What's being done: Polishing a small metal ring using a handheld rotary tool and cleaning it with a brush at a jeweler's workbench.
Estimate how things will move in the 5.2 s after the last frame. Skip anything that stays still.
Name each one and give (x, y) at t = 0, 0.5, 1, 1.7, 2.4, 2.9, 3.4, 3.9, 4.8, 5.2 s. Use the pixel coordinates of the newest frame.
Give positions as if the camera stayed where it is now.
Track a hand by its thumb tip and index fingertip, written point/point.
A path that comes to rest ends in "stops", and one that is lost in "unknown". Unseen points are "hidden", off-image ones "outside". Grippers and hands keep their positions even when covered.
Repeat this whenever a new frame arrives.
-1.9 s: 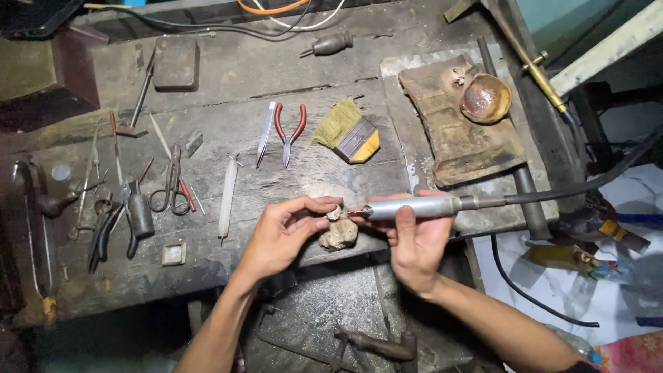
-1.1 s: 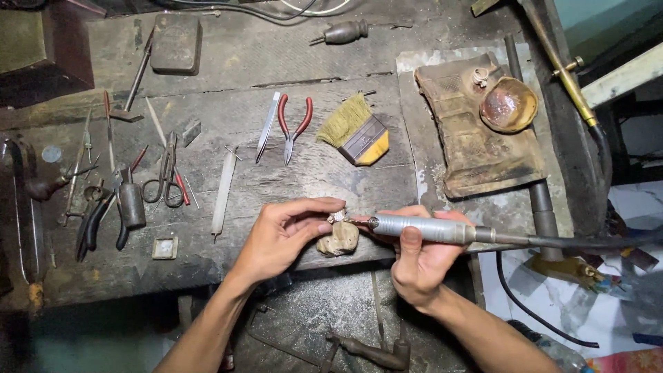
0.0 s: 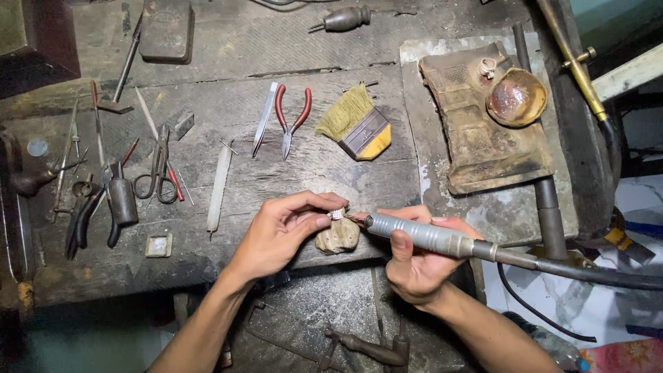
silver handheld rotary tool: (424, 236) (423, 238) (423, 238) (421, 236) (417, 240) (417, 238) (424, 234) (449, 226) (422, 243) (413, 251)
right hand: (399, 233)/(432, 224) (395, 235)/(433, 227) (395, 236)/(433, 230) (384, 227)/(409, 220) (372, 229)/(392, 222) (367, 227)/(383, 219) (382, 223)/(389, 217) (438, 229)/(456, 214) (387, 242)/(419, 229) (369, 244)/(389, 231)

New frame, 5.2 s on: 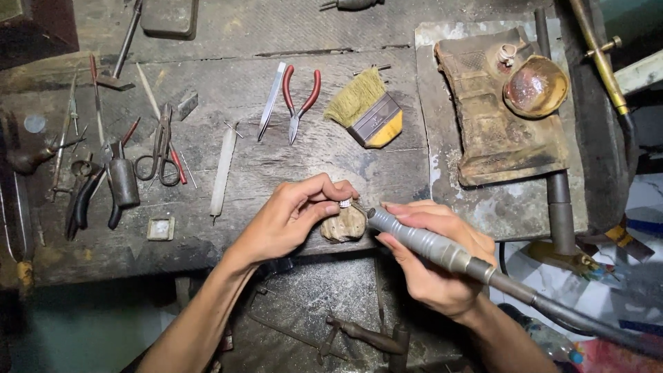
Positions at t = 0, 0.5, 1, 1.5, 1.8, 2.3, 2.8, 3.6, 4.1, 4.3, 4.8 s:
silver handheld rotary tool: (425, 242) (426, 233) (422, 231) (422, 229) (421, 229) (462, 230) (438, 231) (433, 227) stops
right hand: (379, 234)/(401, 222) (378, 227)/(397, 213) (374, 225)/(392, 208) (373, 224)/(390, 206) (373, 225)/(388, 203) (420, 224)/(450, 215) (409, 225)/(423, 211) (400, 218)/(422, 212) (398, 217)/(421, 213) (394, 216)/(418, 211) (394, 214)/(415, 207)

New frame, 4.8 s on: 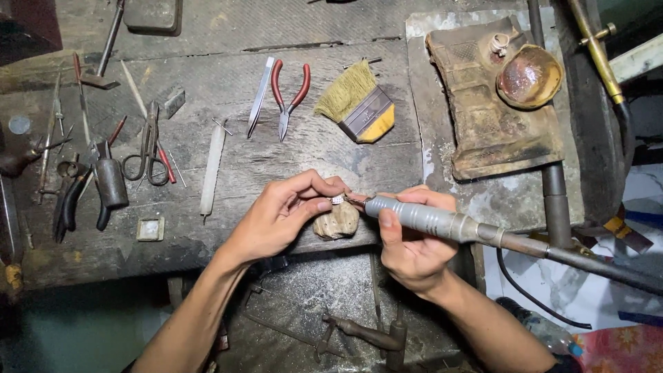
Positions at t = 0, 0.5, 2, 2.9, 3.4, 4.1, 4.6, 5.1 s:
silver handheld rotary tool: (424, 219) (422, 220) (457, 210) (427, 225) (420, 234) (417, 225) (414, 220) (430, 226)
right hand: (386, 210)/(407, 201) (374, 212)/(392, 200) (413, 207)/(471, 182) (401, 228)/(441, 217) (379, 234)/(412, 220) (373, 225)/(404, 211) (371, 221)/(400, 204) (393, 223)/(427, 210)

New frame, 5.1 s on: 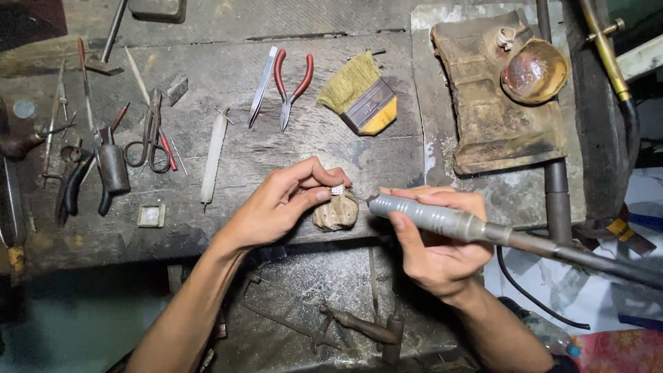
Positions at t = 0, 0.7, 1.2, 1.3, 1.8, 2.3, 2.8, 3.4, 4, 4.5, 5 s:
silver handheld rotary tool: (428, 217) (417, 212) (420, 213) (420, 216) (412, 210) (415, 212) (433, 213) (423, 210) (418, 213) stops
right hand: (391, 213)/(426, 201) (378, 209)/(413, 197) (382, 209)/(418, 198) (377, 216)/(416, 201) (366, 212)/(390, 191) (367, 211)/(390, 192) (389, 205)/(419, 199) (382, 204)/(407, 190) (373, 204)/(400, 194) (371, 206)/(405, 195) (371, 206)/(399, 195)

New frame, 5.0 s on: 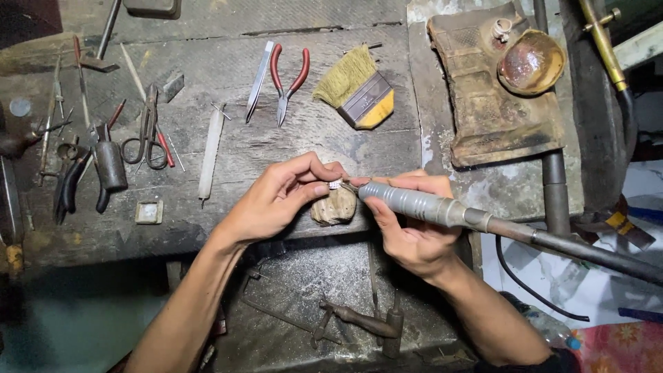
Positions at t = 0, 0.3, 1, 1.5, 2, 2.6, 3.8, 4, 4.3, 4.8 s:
small silver ring: (336, 184) (335, 183) (330, 178) (326, 175) (319, 168) (320, 170) (335, 184) stops
silver handheld rotary tool: (414, 204) (456, 188) (458, 179) (454, 178) (453, 177) (451, 179) (431, 204) (425, 204) (420, 205) (415, 209)
left hand: (326, 189)/(332, 184) (325, 188)/(336, 179) (325, 192)/(327, 154) (319, 187)/(320, 149) (308, 168)/(312, 156) (307, 164)/(312, 156) (325, 190)/(334, 176) (327, 190)/(336, 175) (327, 191)/(335, 180) (325, 191)/(333, 184)
right hand: (368, 198)/(396, 187) (407, 179)/(439, 172) (421, 171)/(446, 163) (424, 171)/(447, 164) (417, 171)/(441, 165) (410, 171)/(439, 165) (392, 195)/(415, 190) (387, 195)/(412, 188) (386, 195)/(411, 186) (363, 202)/(377, 192)

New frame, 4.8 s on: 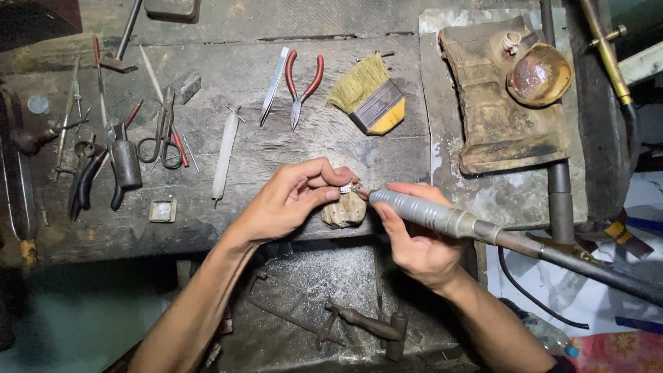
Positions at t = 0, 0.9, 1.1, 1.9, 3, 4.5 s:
small silver ring: (346, 189) (346, 188) (346, 187) (319, 220) (320, 268) (294, 292)
silver handheld rotary tool: (427, 213) (473, 211) (524, 158) (509, 103) stops
yellow-handled paintbrush: (368, 96) (368, 96) (368, 96) (368, 96) (405, 260) (336, 288)
left hand: (338, 194)/(345, 187) (338, 194)/(348, 184) (337, 192)/(346, 185) (304, 222)/(317, 208) (325, 276)/(320, 256) (298, 295)/(294, 287)
right hand: (375, 206)/(389, 196) (404, 183)/(419, 176) (489, 145)/(495, 128) (377, 162)/(397, 114) (446, 309)/(453, 271) (355, 311)/(353, 278)

